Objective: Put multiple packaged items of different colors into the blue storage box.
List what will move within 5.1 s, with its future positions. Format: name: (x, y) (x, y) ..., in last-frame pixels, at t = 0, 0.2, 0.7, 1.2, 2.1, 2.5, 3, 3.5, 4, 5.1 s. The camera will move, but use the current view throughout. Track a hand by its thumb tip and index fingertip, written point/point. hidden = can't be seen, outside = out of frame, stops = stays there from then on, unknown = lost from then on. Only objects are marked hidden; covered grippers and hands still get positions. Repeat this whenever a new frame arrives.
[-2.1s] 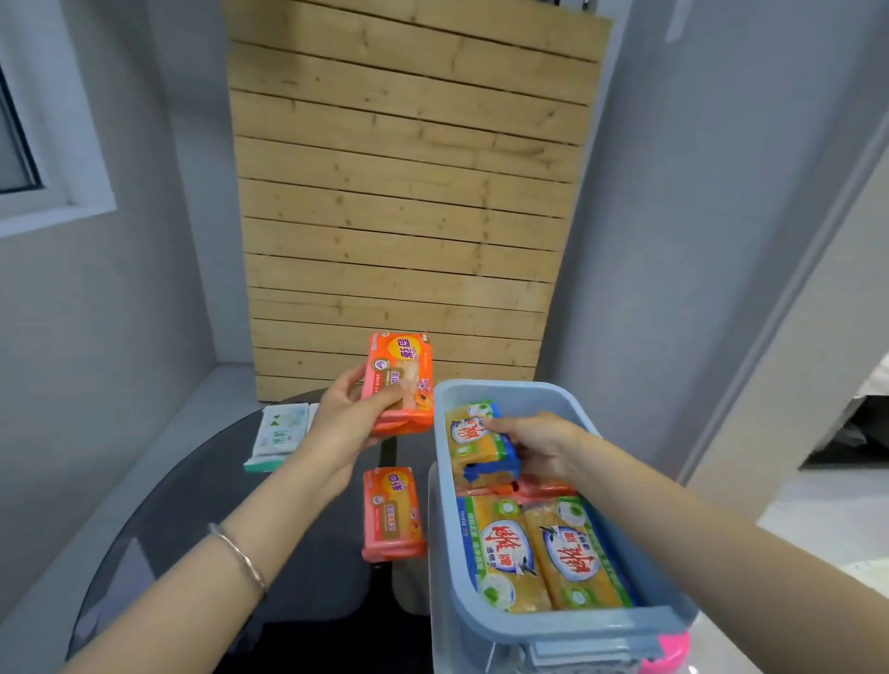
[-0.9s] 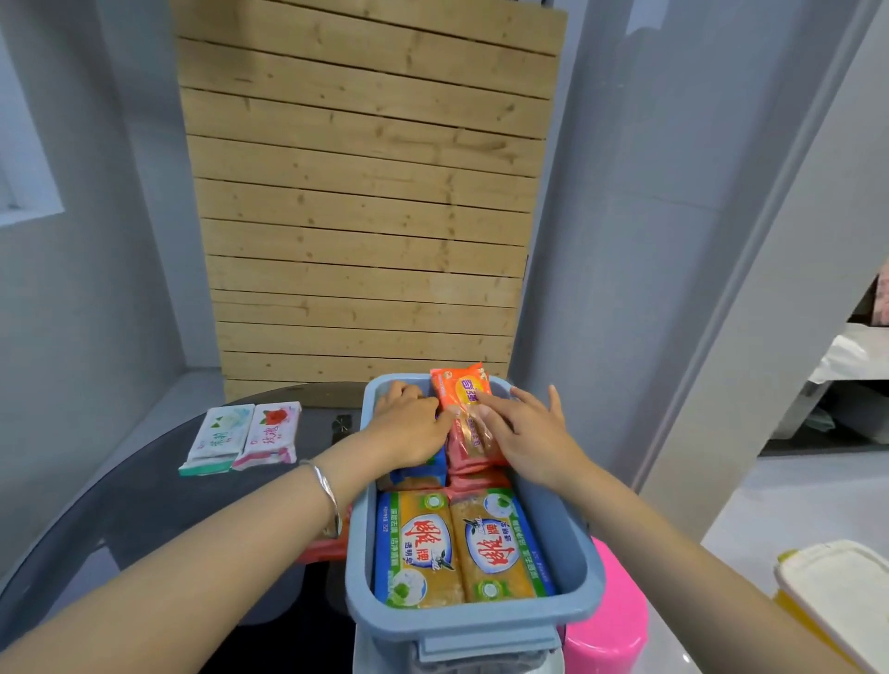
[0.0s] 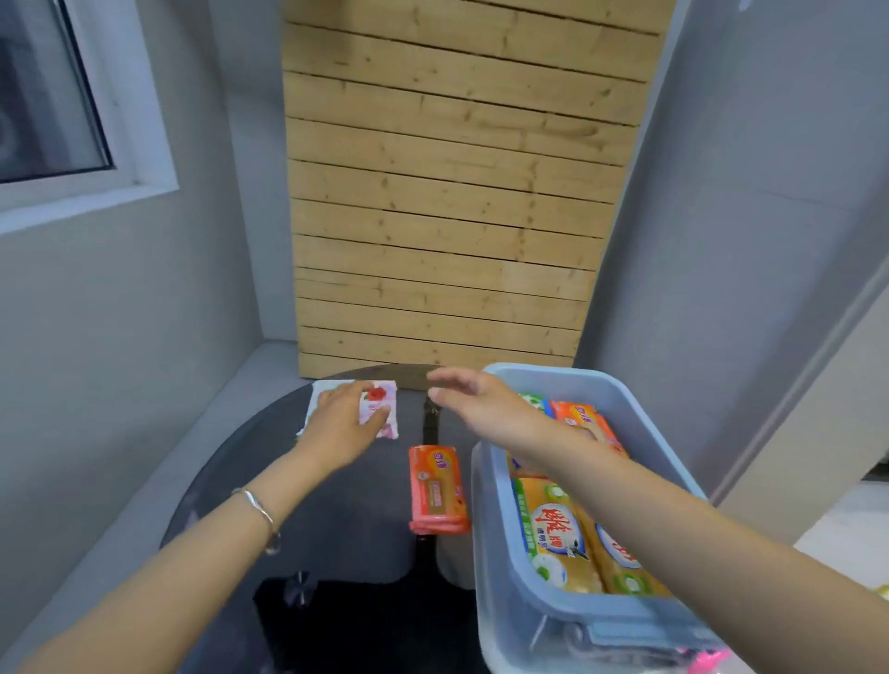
orange soap pack: (438, 489) (438, 489) (436, 490) (391, 387) (431, 365) (570, 457) (563, 528) stops
white and green soap pack: (325, 399) (325, 399) (325, 399) (333, 405) (354, 371) (432, 384) (493, 394) (649, 479) (639, 530) (644, 547)
left hand: (385, 406)/(373, 385) (371, 434)/(357, 416) (338, 415)/(315, 419) (329, 395)/(325, 405) (360, 371)/(355, 371) (444, 384)/(437, 381) (501, 392)/(496, 383) (648, 444)/(631, 446) (601, 497)/(572, 421) (413, 416)/(380, 405)
right hand: (430, 393)/(423, 381) (388, 455)/(420, 421) (399, 496)/(445, 482) (358, 384)/(390, 388) (426, 346)/(428, 351) (556, 411)/(552, 390) (550, 491)/(538, 475) (633, 418)/(631, 421) (608, 480)/(604, 471) (445, 394)/(441, 388)

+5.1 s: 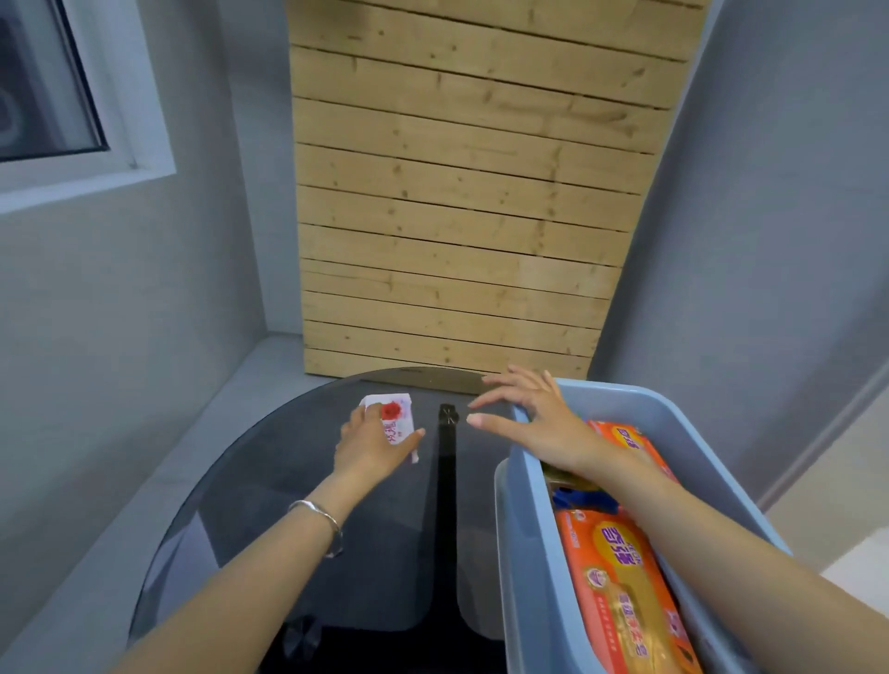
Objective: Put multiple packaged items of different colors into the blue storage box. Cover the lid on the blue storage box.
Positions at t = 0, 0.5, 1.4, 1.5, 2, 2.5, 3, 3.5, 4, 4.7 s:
yellow and blue soap pack: (572, 484) (572, 484) (572, 484) (572, 484) (572, 484) (499, 421) (314, 458) stops
orange soap pack: (632, 447) (632, 447) (632, 447) (632, 447) (632, 447) (584, 425) (397, 456) stops
orange soap pack: (625, 595) (625, 595) (625, 595) (625, 595) (625, 595) (523, 577) (303, 604) (299, 586) stops
white and green soap pack: (708, 632) (708, 632) (708, 632) (708, 632) (708, 632) (641, 574) (422, 584) (413, 574) stops
pink and white rose soap pack: (393, 422) (394, 418) (612, 426) (611, 425) (603, 422) (539, 361) (362, 397) (366, 406) stops
blue storage box: (642, 549) (642, 549) (642, 549) (642, 549) (642, 554) (565, 513) (367, 536) (361, 540) (350, 601) (350, 601)
white box lid with handle: (506, 570) (506, 570) (506, 570) (506, 570) (506, 570) (506, 570) (506, 570) (506, 570) (506, 570) (709, 588)
left hand: (429, 432)/(391, 416) (409, 441)/(380, 399) (622, 443)/(624, 392) (620, 442)/(616, 373) (557, 408)/(546, 398) (490, 350)/(484, 340) (310, 389)/(315, 370) (335, 387)/(278, 348) (674, 505)/(567, 396) (647, 529)/(566, 467)
right hand: (470, 415)/(465, 407) (477, 409)/(470, 406) (676, 417)/(673, 397) (684, 429)/(680, 407) (708, 467)/(653, 465) (624, 407)/(601, 365) (435, 437)/(419, 414) (447, 434)/(439, 415) (682, 500)/(674, 466) (760, 556)/(739, 523)

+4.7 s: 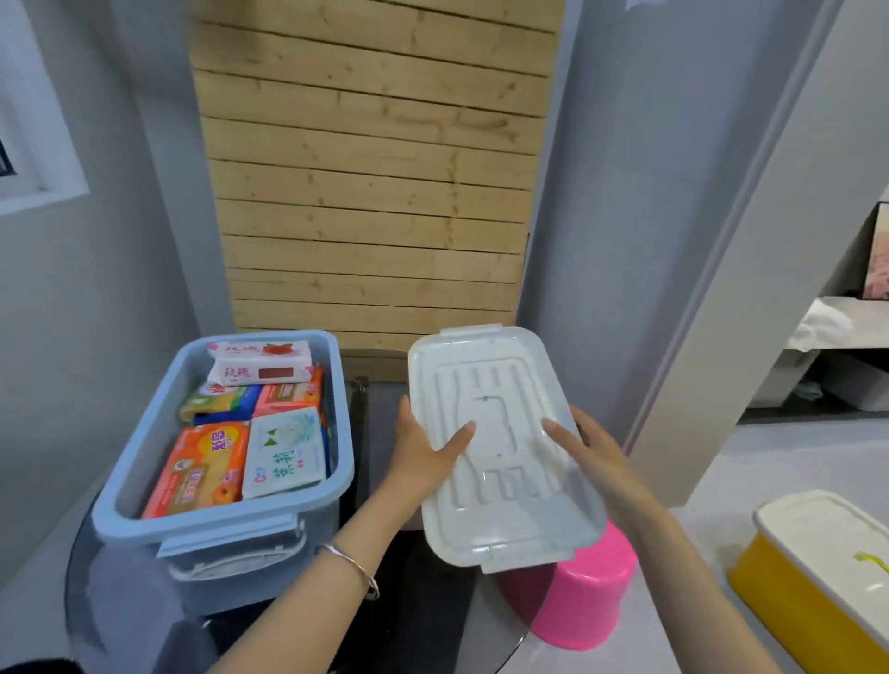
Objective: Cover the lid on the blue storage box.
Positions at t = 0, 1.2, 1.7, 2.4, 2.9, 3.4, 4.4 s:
blue storage box: (233, 461) (233, 461) (233, 461) (265, 541) (330, 445) (334, 440) (349, 453)
white box lid with handle: (500, 445) (187, 289) (249, 418) (274, 409) (346, 366) (343, 362) (334, 358)
left hand: (472, 420)/(426, 393) (106, 236)/(68, 206) (172, 387)/(188, 370) (199, 383)/(206, 405) (323, 372)/(302, 403) (240, 353)/(258, 361) (229, 391)/(224, 384)
right hand: (540, 423)/(536, 409) (275, 233)/(297, 205) (330, 389)/(312, 374) (343, 371)/(342, 382) (426, 380)/(460, 381) (426, 377)/(435, 362) (199, 351)/(235, 328)

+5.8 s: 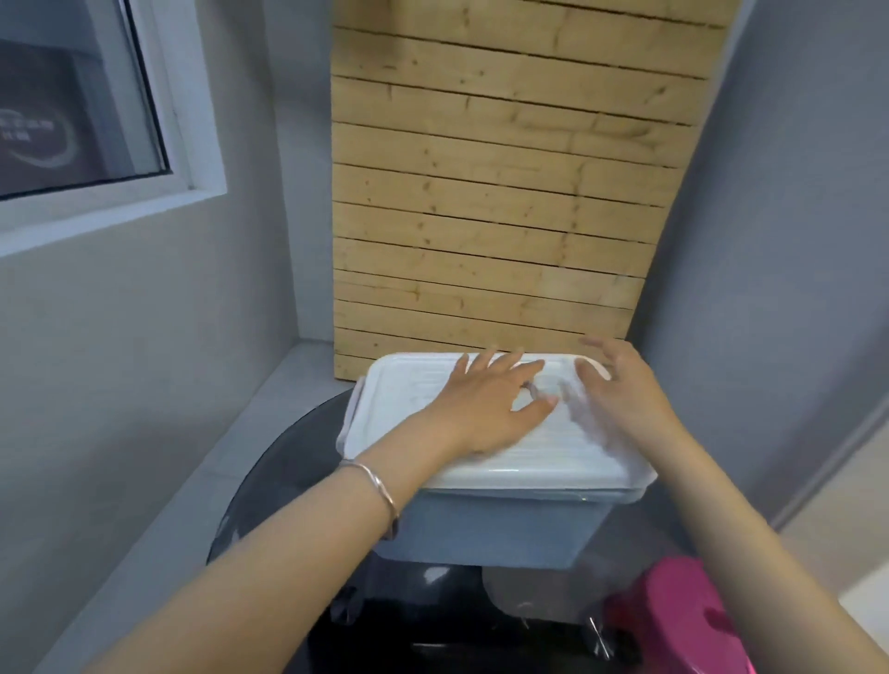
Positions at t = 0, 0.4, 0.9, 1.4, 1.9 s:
white box lid with handle: (497, 420) (471, 425) (470, 425) (471, 425) (496, 424)
left hand: (553, 396)/(541, 358) (599, 423)/(594, 388) (597, 420)/(594, 387) (599, 418)/(591, 381) (478, 488)/(463, 394)
right hand: (572, 361)/(573, 340) (624, 418)/(588, 446) (604, 420)/(589, 411) (611, 415)/(589, 399) (567, 492)/(557, 410)

